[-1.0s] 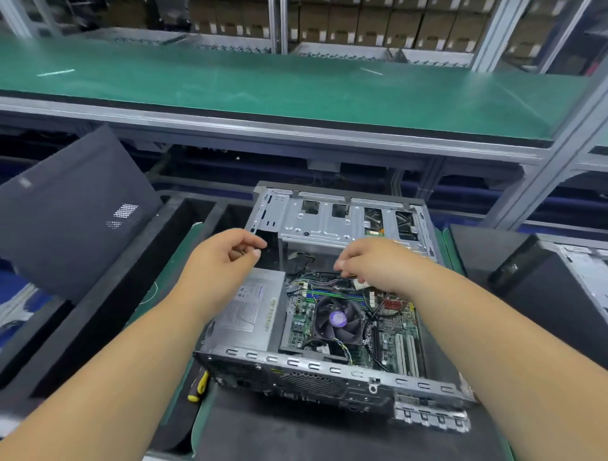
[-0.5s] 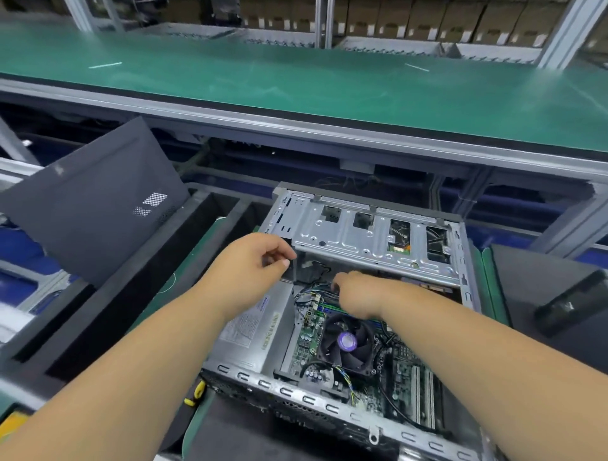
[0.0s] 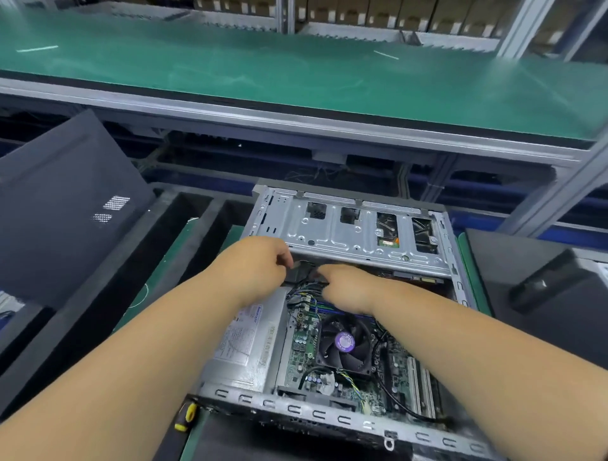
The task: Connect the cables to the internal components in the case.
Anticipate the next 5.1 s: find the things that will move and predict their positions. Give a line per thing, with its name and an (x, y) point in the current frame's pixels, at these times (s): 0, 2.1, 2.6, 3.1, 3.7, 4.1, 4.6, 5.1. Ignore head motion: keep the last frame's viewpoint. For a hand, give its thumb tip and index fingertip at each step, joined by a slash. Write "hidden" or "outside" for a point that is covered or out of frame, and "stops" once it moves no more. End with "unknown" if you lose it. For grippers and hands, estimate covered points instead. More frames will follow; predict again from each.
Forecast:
black power supply wire bundle: (304, 278) (332, 284) (333, 285) (336, 290) (333, 294) (341, 293) (343, 293) (338, 294)
right hand: (326, 288)/(321, 283) (355, 278)/(353, 274) (348, 269)/(347, 278) (358, 278)/(362, 290) (353, 285)/(347, 275) (359, 286)/(369, 289) (356, 288)/(353, 277) (346, 289)/(345, 282)

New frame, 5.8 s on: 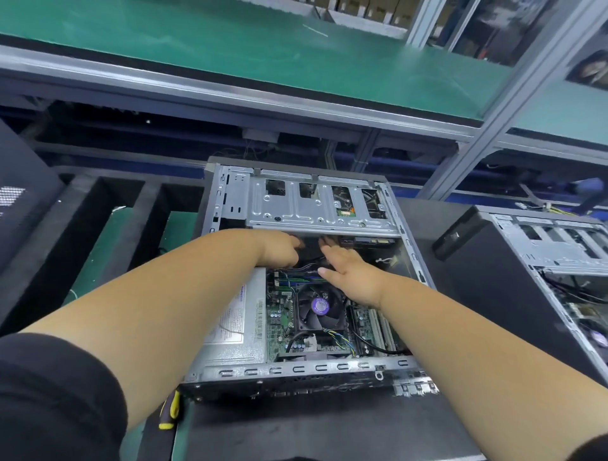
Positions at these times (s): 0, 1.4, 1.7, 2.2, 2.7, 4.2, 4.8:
black power supply wire bundle: (306, 266) (330, 258) stops
left hand: (289, 261)/(301, 247) (311, 270)/(331, 263) (310, 272)/(334, 261) (300, 269)/(309, 256) (301, 264)/(311, 251) (293, 269)/(311, 257) (313, 270)/(320, 256)
right hand: (320, 268)/(323, 243) (337, 255)/(336, 258) (327, 258)/(331, 250) (349, 263)/(336, 248) (342, 254)/(340, 256) (347, 262)/(343, 266) (337, 269)/(337, 270)

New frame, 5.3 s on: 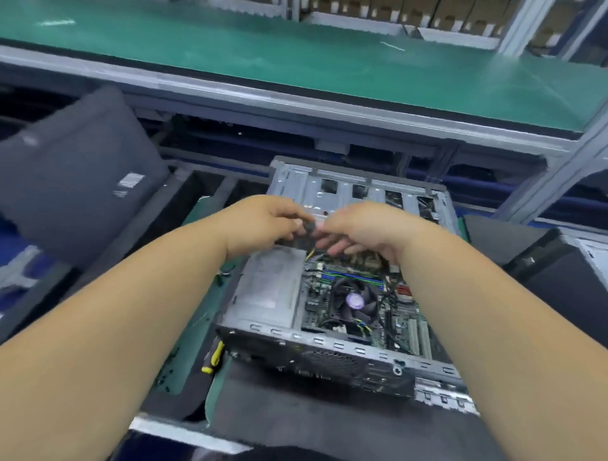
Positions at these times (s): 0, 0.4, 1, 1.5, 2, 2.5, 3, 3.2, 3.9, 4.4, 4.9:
long coiled black cable: (230, 247) (230, 247) (234, 265) (244, 257) (232, 222) (226, 234) (220, 190) (229, 174) (348, 202) (364, 228) (394, 272)
short black cable: hidden (224, 275) (224, 275) (225, 274) (202, 234) (201, 298) (201, 298) (201, 298) hidden hidden hidden
left hand: (297, 225)/(315, 223) (152, 215)/(172, 214) (89, 214)/(107, 213) (106, 224)/(121, 224) (126, 215)/(143, 215) (178, 230)/(184, 237) (165, 188)/(170, 187) (183, 178)/(178, 167) (373, 217)/(357, 208) (387, 223)/(398, 231) (374, 277)/(378, 282)
right hand: (315, 222)/(312, 238) (187, 214)/(186, 231) (207, 244)/(212, 246) (229, 243)/(229, 249) (209, 192)/(213, 185) (153, 176)/(153, 187) (168, 164)/(162, 173) (191, 156)/(181, 163) (376, 199)/(360, 179) (400, 266)/(385, 254) (444, 240)/(432, 249)

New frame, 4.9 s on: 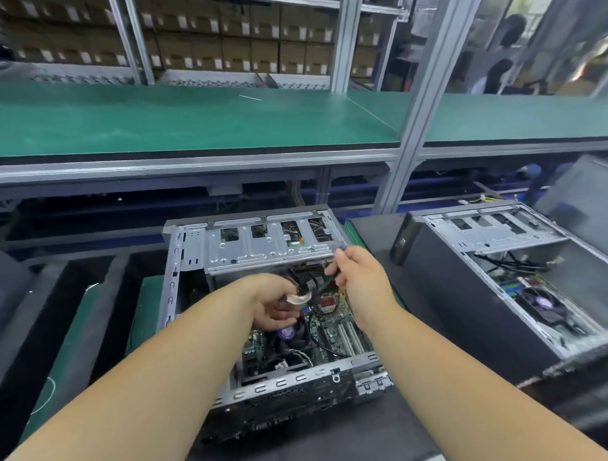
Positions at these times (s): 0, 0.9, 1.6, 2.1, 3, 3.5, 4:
long coiled black cable: (312, 290) (308, 301) (308, 301) (306, 295) (292, 277) (288, 286) (274, 285)
left hand: (294, 304)/(298, 306) (283, 295)/(277, 300) (283, 296)/(276, 299) (288, 280)/(292, 294) (283, 282)/(279, 286) (285, 289)/(288, 292) (238, 255)/(251, 252)
right hand: (334, 252)/(328, 263) (336, 271)/(329, 272) (336, 266)/(326, 272) (331, 267)/(324, 274) (305, 276)/(299, 292) (296, 291)/(286, 277) (283, 294)/(284, 287)

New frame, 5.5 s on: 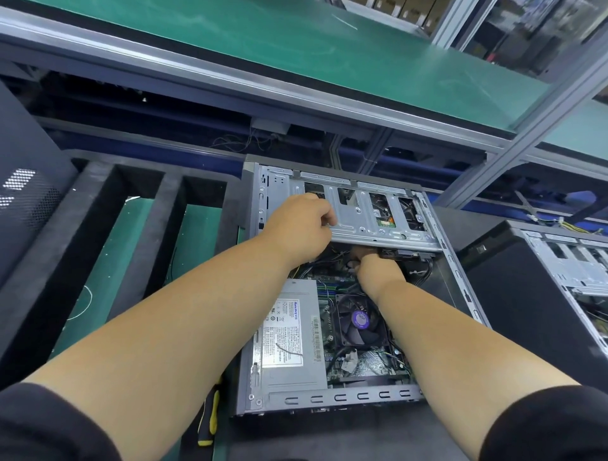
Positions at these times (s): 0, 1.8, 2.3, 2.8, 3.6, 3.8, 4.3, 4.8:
long coiled black cable: (351, 260) (336, 259) (331, 255) hidden hidden hidden hidden hidden
short black cable: hidden hidden hidden (172, 326) (172, 326) (166, 338) (172, 318) (146, 229)
left hand: (321, 225)/(334, 222) (320, 226)/(331, 222) (319, 228)/(333, 219) (195, 257)/(219, 244) (43, 288)/(60, 281) (44, 301)/(60, 297) (59, 305)/(78, 302) (77, 274)/(95, 263)
right hand: (368, 268)/(363, 259) (352, 263)/(354, 267) (333, 261)/(341, 266) (291, 241)/(289, 257) (152, 305)/(151, 312) (177, 332)/(185, 330) (189, 349)/(192, 346) (165, 262)/(169, 249)

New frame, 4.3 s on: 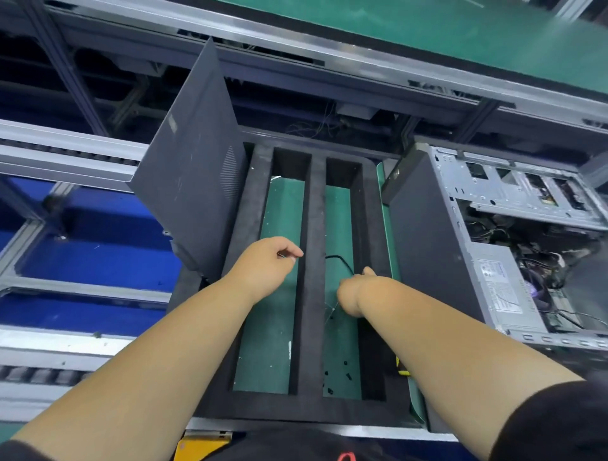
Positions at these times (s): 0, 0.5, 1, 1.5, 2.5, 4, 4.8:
short black cable: (339, 278) (357, 198) (400, 185) (541, 208) (573, 268) (542, 266) (538, 273)
left hand: (290, 255)/(303, 254) (318, 230)/(334, 222) (395, 204)/(406, 193) (560, 215)/(573, 214) (547, 233)/(572, 235) (531, 251)/(535, 260) (528, 246)/(529, 250)
right hand: (364, 302)/(356, 302) (382, 224)/(373, 215) (446, 209)/(434, 197) (582, 216)/(571, 199) outside (569, 242)/(562, 246) (569, 241)/(561, 246)

